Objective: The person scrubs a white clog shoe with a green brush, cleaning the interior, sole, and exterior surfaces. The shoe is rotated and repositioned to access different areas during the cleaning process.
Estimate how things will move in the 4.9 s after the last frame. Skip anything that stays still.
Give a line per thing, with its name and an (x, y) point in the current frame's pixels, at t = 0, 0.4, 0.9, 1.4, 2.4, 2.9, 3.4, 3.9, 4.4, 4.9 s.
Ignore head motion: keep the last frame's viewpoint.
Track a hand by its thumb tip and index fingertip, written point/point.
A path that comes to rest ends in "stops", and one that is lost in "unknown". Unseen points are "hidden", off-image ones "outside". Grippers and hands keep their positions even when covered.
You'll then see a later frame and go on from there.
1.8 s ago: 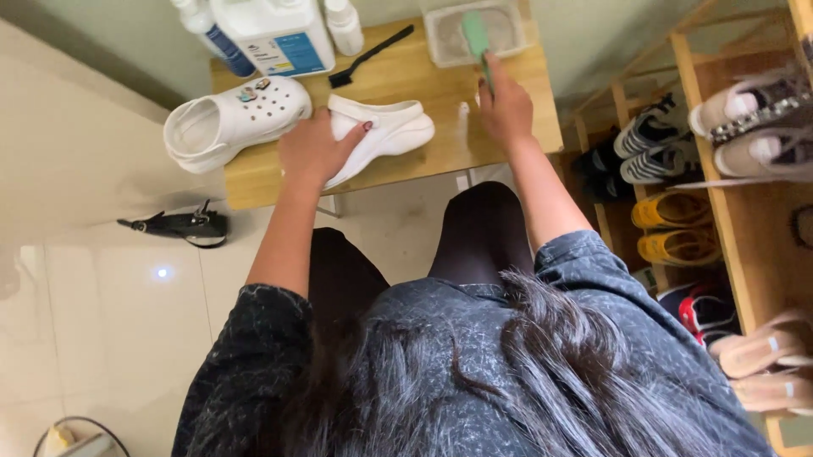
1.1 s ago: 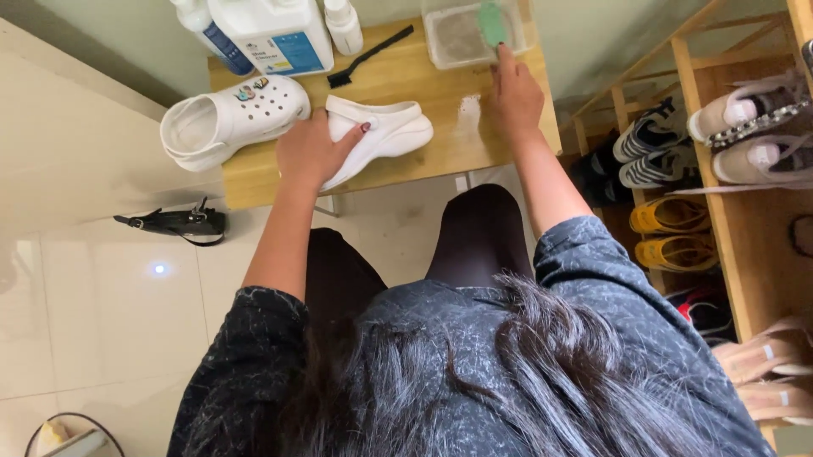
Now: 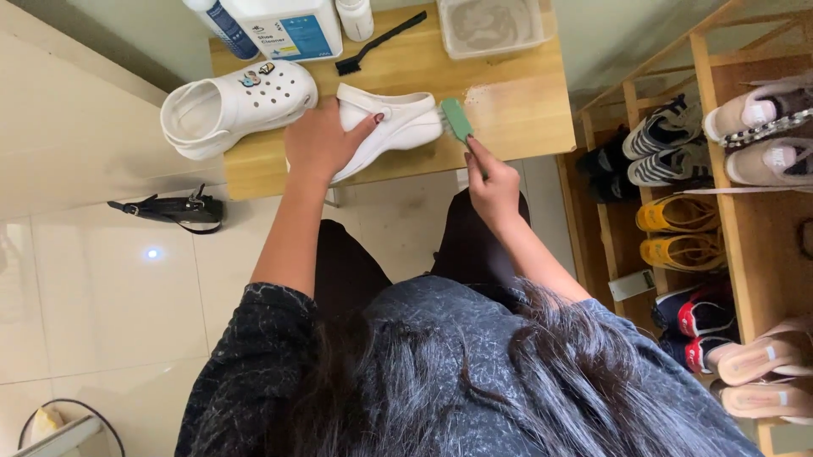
white clog shoe: (376, 129) (377, 126) (374, 126) (375, 126) (378, 132) (352, 119) (347, 124) (366, 141) (366, 143) (365, 152)
green scrub brush: (464, 132) (419, 148) (458, 128) (457, 136) (460, 123) (492, 118) (419, 173) (449, 125) stops
left hand: (379, 117)/(338, 111) (380, 112)/(338, 108) (376, 111)/(335, 106) (375, 111)/(337, 107) (382, 125)/(341, 117) (367, 142)/(308, 105) (355, 157)/(304, 109) (380, 158)/(348, 121) (382, 160)/(349, 124) (380, 159)/(355, 143)
right hand: (469, 157)/(467, 140) (430, 176)/(424, 163) (460, 157)/(455, 138) (463, 157)/(460, 145) (471, 145)/(461, 134) (499, 141)/(493, 128) (444, 203)/(427, 178) (461, 149)/(453, 128) (460, 151)/(454, 135) (468, 143)/(457, 127)

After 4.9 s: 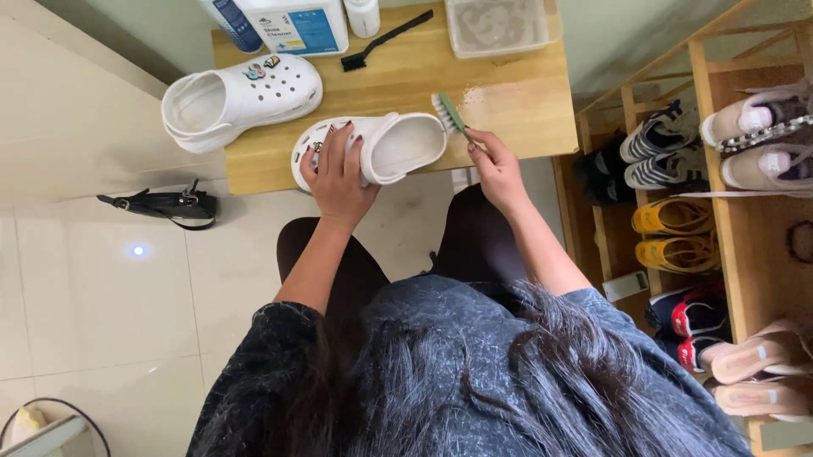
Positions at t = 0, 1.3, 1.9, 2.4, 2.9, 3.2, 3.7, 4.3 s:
white clog shoe: (371, 150) (375, 170) (377, 167) stops
green scrub brush: (459, 123) (470, 132) (422, 139) (420, 137) (446, 129) (423, 132) (440, 139) (451, 144)
left hand: (386, 157)/(362, 141) (377, 175)/(379, 172) (386, 193)/(392, 184) (389, 189)/(394, 181) (385, 190)/(394, 183) stops
right hand: (473, 143)/(463, 127) (478, 147)/(471, 138) (440, 165)/(432, 153) (436, 171)/(427, 155) (451, 159)/(445, 140) (434, 166)/(428, 148) (444, 174)/(442, 156) (460, 169)/(452, 156)

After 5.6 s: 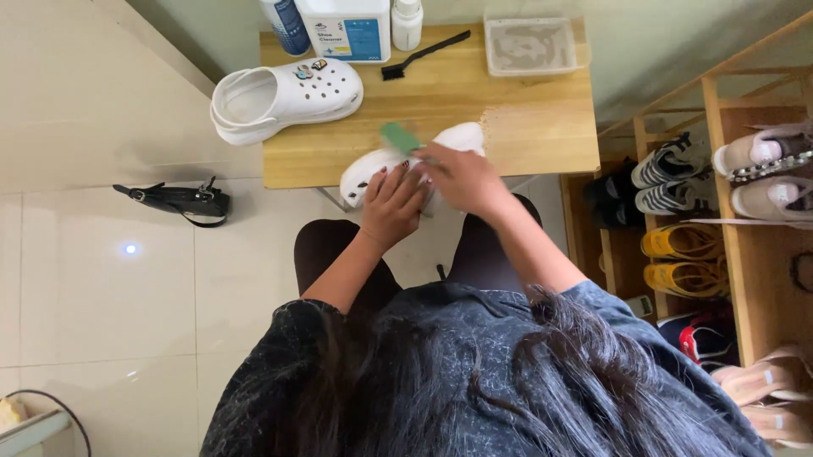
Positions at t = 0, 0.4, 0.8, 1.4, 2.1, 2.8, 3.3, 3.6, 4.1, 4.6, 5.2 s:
white clog shoe: (413, 169) (409, 171) (410, 163) (409, 164) (402, 143) stops
green scrub brush: (412, 146) (453, 139) (493, 146) (460, 137) (463, 124) (453, 121) (466, 122) (463, 120) (489, 118) (477, 131) (464, 130)
left hand: (421, 193)/(428, 187) (413, 194)/(428, 184) (405, 192)/(425, 173) (407, 192)/(426, 173) (413, 174)/(406, 138) (415, 172)/(404, 133) stops
right hand: (427, 165)/(416, 157) (470, 157)/(459, 148) (497, 169)/(489, 159) (476, 172)/(470, 156) (476, 155)/(467, 138) (464, 154)/(457, 139) (473, 152)/(468, 138) (467, 152)/(463, 135) (490, 147)/(489, 135) (499, 141)/(490, 131) (476, 123)/(491, 112)

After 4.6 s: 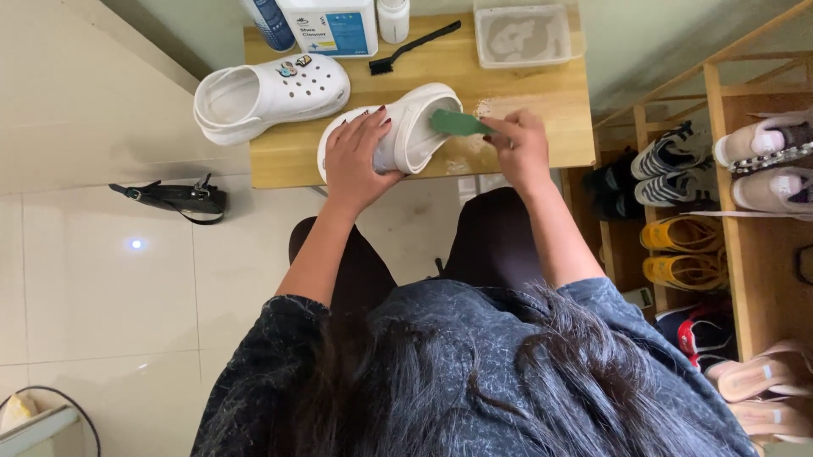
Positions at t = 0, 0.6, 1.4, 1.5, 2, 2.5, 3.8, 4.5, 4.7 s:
green scrub brush: (470, 124) (456, 124) (443, 127) (463, 110) (440, 121) (454, 121) (442, 137) (417, 128) (415, 129)
left hand: (405, 170)/(390, 126) (404, 171)/(390, 125) (405, 167)/(389, 123) (403, 172)/(387, 125) (403, 168)/(388, 124) (403, 168)/(388, 123) (377, 176)/(371, 101) (378, 166)/(370, 80) (385, 161)/(375, 76)
right hand: (492, 134)/(482, 124) (468, 116)/(484, 105) (451, 122)/(471, 94) (485, 96)/(508, 79) (451, 120)/(466, 89) (476, 114)/(486, 99) (453, 148)/(451, 133) (432, 144)/(425, 126) (434, 140)/(424, 126)

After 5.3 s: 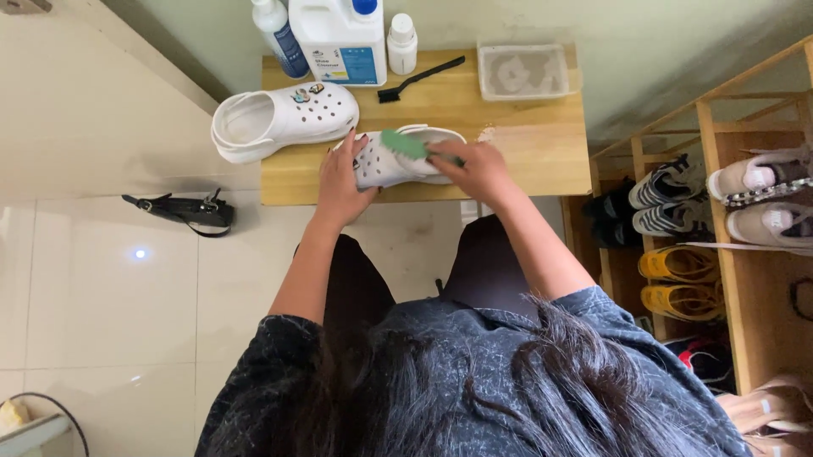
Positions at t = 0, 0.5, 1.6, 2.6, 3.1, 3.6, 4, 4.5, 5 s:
white clog shoe: (396, 157) (399, 158) (435, 167) (418, 171) stops
green scrub brush: (418, 150) (452, 189) (486, 186) (451, 167) (455, 164) (433, 146) (422, 139) (466, 120) (449, 164)
left hand: (375, 185)/(355, 130) (385, 187)/(364, 133) (424, 208)/(421, 159) (430, 219)/(389, 170) stops
right hand: (434, 160)/(428, 147) (468, 197)/(463, 185) (493, 201)/(493, 188) (460, 183)/(461, 169) (463, 183)/(461, 169) (447, 155)/(443, 145) (436, 149)/(434, 139) (474, 135)/(476, 125) (458, 181)/(457, 167)

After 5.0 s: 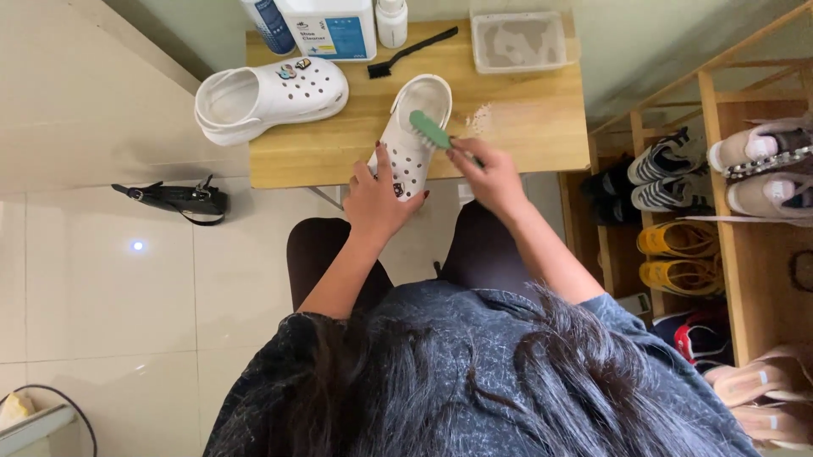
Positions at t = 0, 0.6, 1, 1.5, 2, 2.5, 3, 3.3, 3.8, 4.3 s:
green scrub brush: (441, 138) (422, 121) (416, 116) (470, 136) (462, 139) (414, 114) (466, 109) (464, 138) (408, 103) (415, 118)
right hand: (451, 155)/(449, 142) (437, 132)/(435, 121) (427, 126)/(428, 116) (481, 147)/(476, 134) (466, 153)/(468, 141) (428, 121)/(425, 113) (472, 128)/(477, 115) (472, 154)/(474, 139) (422, 110)/(419, 102) (427, 126)/(423, 116)

